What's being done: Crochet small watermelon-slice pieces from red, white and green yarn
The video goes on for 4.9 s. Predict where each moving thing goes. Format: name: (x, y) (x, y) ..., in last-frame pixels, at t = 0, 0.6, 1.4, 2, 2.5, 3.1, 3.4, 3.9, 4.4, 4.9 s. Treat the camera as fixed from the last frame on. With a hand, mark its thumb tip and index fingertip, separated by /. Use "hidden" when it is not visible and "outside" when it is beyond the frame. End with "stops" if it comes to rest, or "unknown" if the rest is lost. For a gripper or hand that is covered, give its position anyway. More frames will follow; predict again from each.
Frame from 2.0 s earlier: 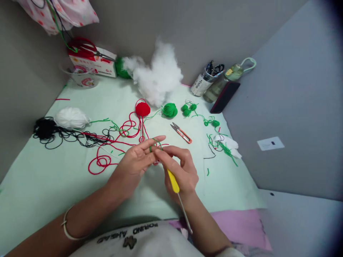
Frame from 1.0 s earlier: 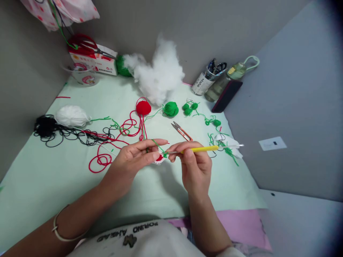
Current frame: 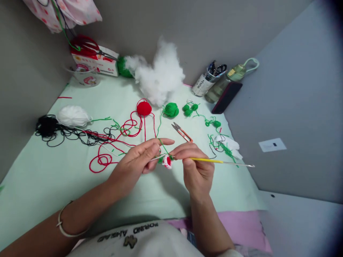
yellow-handled crochet hook: (203, 160) (205, 165) (205, 177) (185, 194) (204, 160) (202, 152) (195, 155) (199, 149) (193, 180) (195, 172)
small crocheted watermelon piece: (167, 161) (168, 161) (161, 159) (163, 155) (161, 158) (157, 156) (163, 156) (159, 158) stops
left hand: (160, 141)/(172, 142) (163, 149)/(170, 142) (159, 148)/(161, 141) (165, 154)/(163, 137) (164, 154)/(166, 139) (164, 152)/(168, 142) (166, 156)/(166, 140) (161, 154)/(165, 144) (163, 154)/(163, 139) (165, 155)/(166, 138)
right hand: (185, 157)/(174, 159) (185, 159)/(175, 160) (179, 165)/(169, 163) (170, 166)/(158, 163) (183, 157)/(174, 157) (182, 151)/(175, 149) (176, 152)/(170, 150) (185, 150)/(176, 154) (173, 167)/(163, 164) (173, 161)/(164, 158)

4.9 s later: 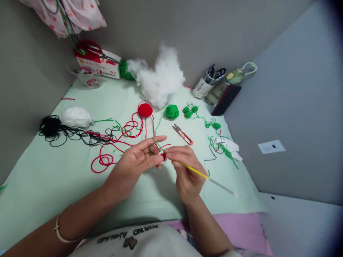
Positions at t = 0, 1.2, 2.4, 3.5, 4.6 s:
yellow-handled crochet hook: (195, 171) (201, 165) (180, 198) (184, 172) (203, 163)
small crocheted watermelon piece: (161, 158) (163, 166) (159, 154) (158, 162) (159, 159)
left hand: (166, 155)/(167, 138) (160, 147)/(165, 143) (163, 154)/(162, 135) (163, 151)/(166, 143) (162, 154)/(164, 143)
right hand: (173, 160)/(164, 158) (182, 162)/(172, 163) (166, 167)/(155, 161) (170, 157)/(163, 152) (181, 159)/(171, 159)

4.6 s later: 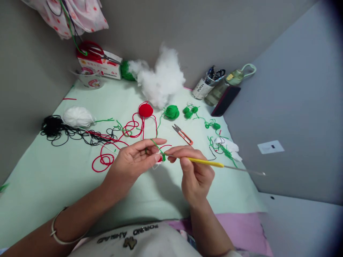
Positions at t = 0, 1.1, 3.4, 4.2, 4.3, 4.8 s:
yellow-handled crochet hook: (204, 162) (195, 158) hidden (102, 139) (99, 142) (106, 149)
small crocheted watermelon piece: (160, 158) (160, 154) hidden (120, 129) (121, 131) (127, 134)
orange thread snips: (183, 135) (183, 135) (181, 130) (144, 143) (147, 139) (147, 139)
left hand: (163, 153)/(165, 142) (164, 152)/(162, 135) unknown
right hand: (182, 158)/(172, 158) (176, 152)/(168, 151) (182, 134)/(181, 132) (137, 147)/(136, 147) (138, 146)/(138, 142) (137, 144)/(138, 141)

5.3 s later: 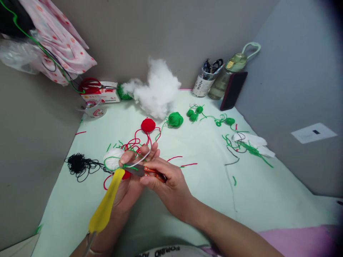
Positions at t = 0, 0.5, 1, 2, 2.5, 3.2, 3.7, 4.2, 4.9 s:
yellow-handled crochet hook: (107, 202) (110, 206) (125, 191) (184, 180) (183, 173) (189, 165) (196, 175) (198, 190) (194, 173)
small crocheted watermelon piece: (126, 173) (128, 174) (130, 168) (158, 173) (155, 170) (156, 174) (155, 176) (153, 176) (156, 177)
orange thread snips: (147, 171) (148, 171) (173, 148) (186, 158) stops
left hand: (129, 159)/(124, 164) (129, 161)/(126, 166) (132, 157)/(129, 162) (161, 174)/(157, 157) (155, 167)/(158, 156) (155, 172)/(160, 159) (154, 171)/(157, 161) (154, 174)/(160, 159) (155, 171)/(159, 158)
right hand: (138, 176)/(136, 172) (139, 177)/(140, 174) (170, 156)/(168, 155) (161, 176)/(160, 174) (161, 169)/(162, 167) (173, 164)/(165, 165) (178, 172)/(166, 174) (174, 180)/(159, 179) (176, 170)/(165, 173)

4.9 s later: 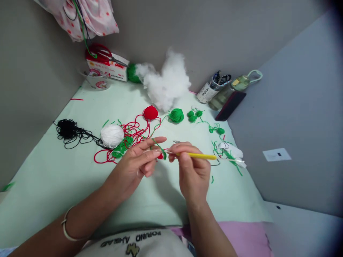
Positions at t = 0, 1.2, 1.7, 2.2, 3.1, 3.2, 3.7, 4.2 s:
yellow-handled crochet hook: (199, 156) (206, 162) (196, 164) (198, 148) (184, 185) (175, 184) (202, 154) (201, 172)
left hand: (163, 149)/(166, 140) (162, 151)/(166, 141) (162, 150)/(166, 143) (164, 152)/(167, 144) (165, 157)/(162, 140) (167, 158)/(164, 140) (163, 154)/(164, 140) (162, 155)/(159, 138)
right hand: (183, 151)/(173, 151) (182, 156)/(172, 154) (177, 157)/(168, 152) (187, 149)/(177, 151) (168, 163)/(159, 158) (166, 162)/(158, 155) (185, 154)/(175, 154) (179, 163)/(170, 160)

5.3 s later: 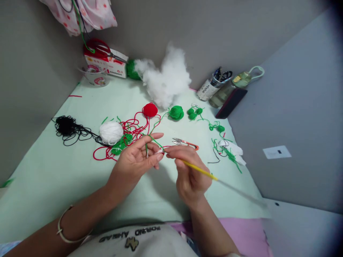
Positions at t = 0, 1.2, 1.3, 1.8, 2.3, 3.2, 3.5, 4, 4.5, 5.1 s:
yellow-handled crochet hook: (197, 168) (198, 148) (198, 146) (203, 164) (196, 174) (193, 174) (183, 191) (191, 184) (201, 161) (182, 182)
left hand: (166, 153)/(164, 136) (164, 150)/(166, 141) (163, 149)/(165, 140) (162, 152)/(163, 139) (160, 152)/(159, 137) (157, 150)/(155, 134) (157, 149)/(155, 133) (163, 153)/(160, 134) (159, 152)/(161, 137) (165, 152)/(166, 138)
right hand: (174, 160)/(165, 156) (183, 146)/(176, 146) (187, 144)/(178, 147) (182, 158)/(173, 154) (176, 165)/(166, 161) (170, 163)/(161, 161) (165, 166)/(156, 159) (168, 163)/(161, 158) (184, 156)/(175, 155) (168, 160)/(161, 155)

